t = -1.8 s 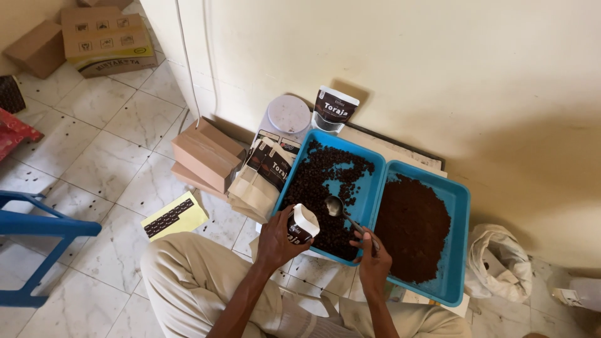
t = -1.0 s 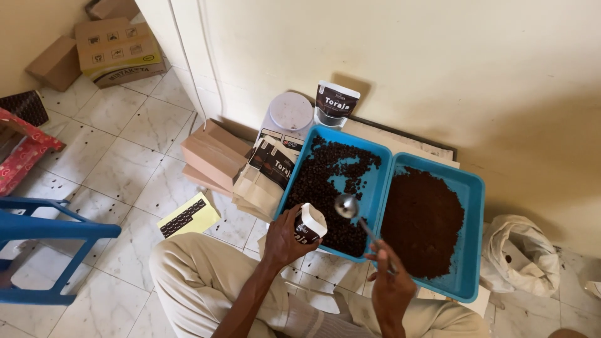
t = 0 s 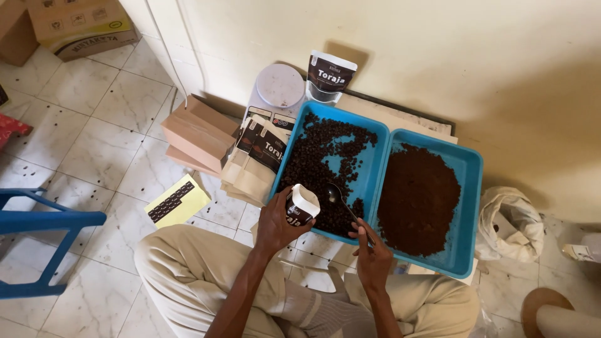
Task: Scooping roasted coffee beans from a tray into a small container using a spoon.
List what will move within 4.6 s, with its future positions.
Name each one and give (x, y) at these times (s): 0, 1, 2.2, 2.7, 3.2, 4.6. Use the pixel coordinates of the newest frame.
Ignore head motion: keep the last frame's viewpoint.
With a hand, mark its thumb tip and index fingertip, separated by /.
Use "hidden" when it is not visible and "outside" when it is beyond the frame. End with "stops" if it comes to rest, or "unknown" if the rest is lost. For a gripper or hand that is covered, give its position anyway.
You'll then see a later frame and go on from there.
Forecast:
metal spoon: (348, 210) (380, 214) (348, 213) (356, 211) (356, 209) (365, 212)
right hand: (359, 233)/(359, 219) (400, 236)/(397, 226) (355, 235)/(356, 220) (369, 234)/(368, 220) (372, 229)/(370, 217) (391, 228)/(386, 220)

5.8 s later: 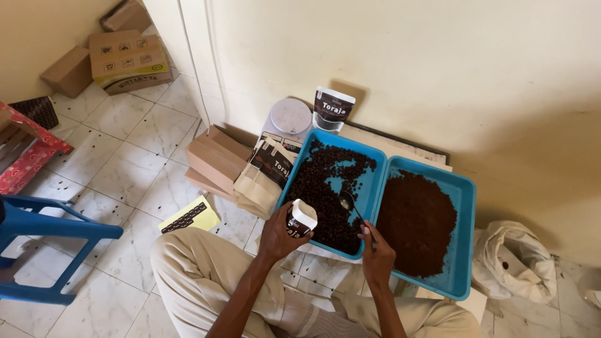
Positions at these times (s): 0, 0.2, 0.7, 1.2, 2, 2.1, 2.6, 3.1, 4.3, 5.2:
metal spoon: (359, 216) (351, 217) (348, 213) (350, 212) (358, 220) (363, 221) (348, 222) (347, 224) (367, 224) (372, 228)
left hand: (312, 235)/(292, 202) (312, 232)/(291, 201) (313, 234)/(295, 201) (313, 235)/(295, 201) (314, 234)/(296, 201) (314, 235)/(297, 201) (314, 236)/(298, 201) (309, 231)/(290, 198) (312, 235)/(296, 201) (331, 249)/(299, 204)
right hand: (365, 234)/(366, 222) (356, 235)/(358, 222) (360, 230)/(361, 220) (366, 229)/(365, 220) (379, 234)/(376, 229) (383, 236)/(381, 230) (357, 253)/(358, 238) (353, 246)/(356, 233) (375, 245)/(378, 235) (382, 255)/(384, 243)

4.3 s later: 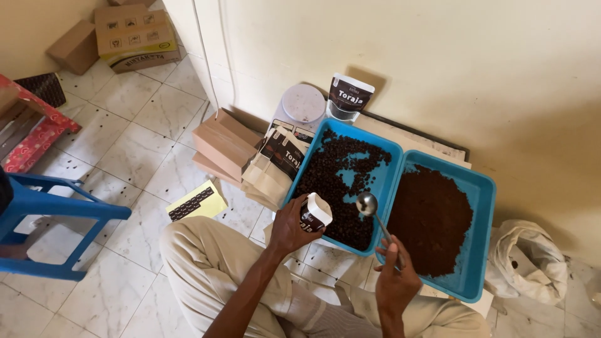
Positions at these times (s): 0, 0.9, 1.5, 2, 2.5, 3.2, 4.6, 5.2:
open Toraja coffee pouch: (314, 213) (325, 232) (297, 220) (302, 215) (313, 222) stops
metal spoon: (381, 225) (388, 230) (365, 219) (356, 215) (362, 211) (377, 224) (364, 218) (362, 218)
left hand: (323, 231)/(308, 195) (348, 257)/(316, 208) (310, 236)/(287, 199) (316, 228)/(292, 196) (320, 241)/(304, 204) stops
right hand: (390, 248)/(393, 237) (397, 259)/(400, 246) (371, 237)/(374, 224) (362, 234)/(365, 221) (375, 231)/(377, 219) (397, 251)/(395, 240) (374, 236)/(374, 224) (382, 235)/(379, 227)

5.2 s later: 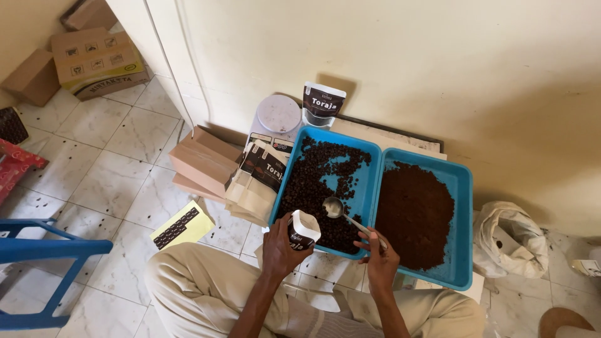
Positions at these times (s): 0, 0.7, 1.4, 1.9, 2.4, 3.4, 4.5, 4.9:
metal spoon: (351, 222) (346, 234) (347, 226) (347, 228) (348, 227) (351, 229) (350, 227) (361, 230)
right hand: (373, 236)/(368, 228) (363, 265)/(363, 249) (355, 250)/(356, 235) (361, 248)/(360, 234) (365, 244)/(361, 232) (363, 248)/(362, 234) (370, 243)/(366, 233) (384, 246)/(379, 237)

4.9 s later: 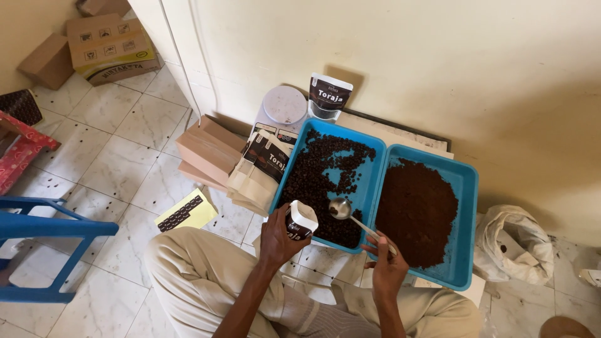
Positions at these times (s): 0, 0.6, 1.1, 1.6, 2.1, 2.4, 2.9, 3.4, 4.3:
metal spoon: (359, 223) (355, 219) (344, 215) (345, 216) (346, 217) (347, 217) (347, 217) (352, 220) (348, 218)
right hand: (381, 240)/(377, 231) (362, 249)/(364, 232) (350, 236)/(352, 221) (354, 239)/(354, 225) (360, 238)/(360, 225) (362, 238)/(360, 226) (368, 234)/(363, 226) (372, 235)/(368, 227) (366, 234)/(363, 224)

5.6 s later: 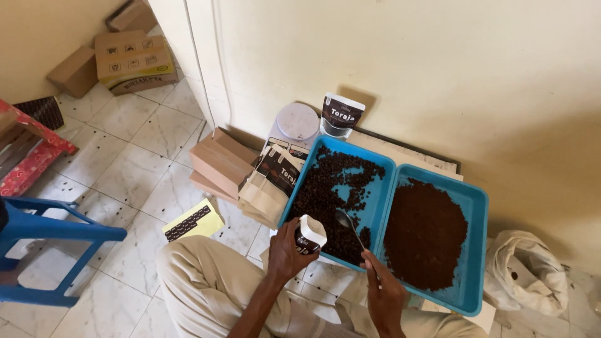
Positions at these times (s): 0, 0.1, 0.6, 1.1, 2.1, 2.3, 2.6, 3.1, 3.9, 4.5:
open Toraja coffee pouch: (309, 236) (308, 235) (305, 234) (307, 235) (310, 236) (309, 237) (314, 287) (303, 252) (305, 238) (307, 237)
metal spoon: (358, 238) (360, 236) (351, 230) (351, 228) (348, 244) (366, 238) (384, 248) (384, 247) (372, 233) (366, 229)
left hand: (318, 251)/(300, 218) (318, 250)/(298, 218) (315, 249)/(294, 217) (316, 251)/(296, 218) (318, 252)/(299, 219) (319, 255)/(299, 219) (339, 305)/(300, 248) (327, 261)/(297, 227) (317, 252)/(297, 220) (319, 252)/(298, 220)
right hand: (366, 267)/(367, 250) (367, 260)/(369, 244) (357, 249)/(358, 235) (369, 246)/(368, 235) (365, 275)/(366, 257) (379, 275)/(379, 259) (393, 277)/(394, 263) (392, 273)/(393, 258) (375, 251)/(378, 238) (379, 248)/(378, 237)

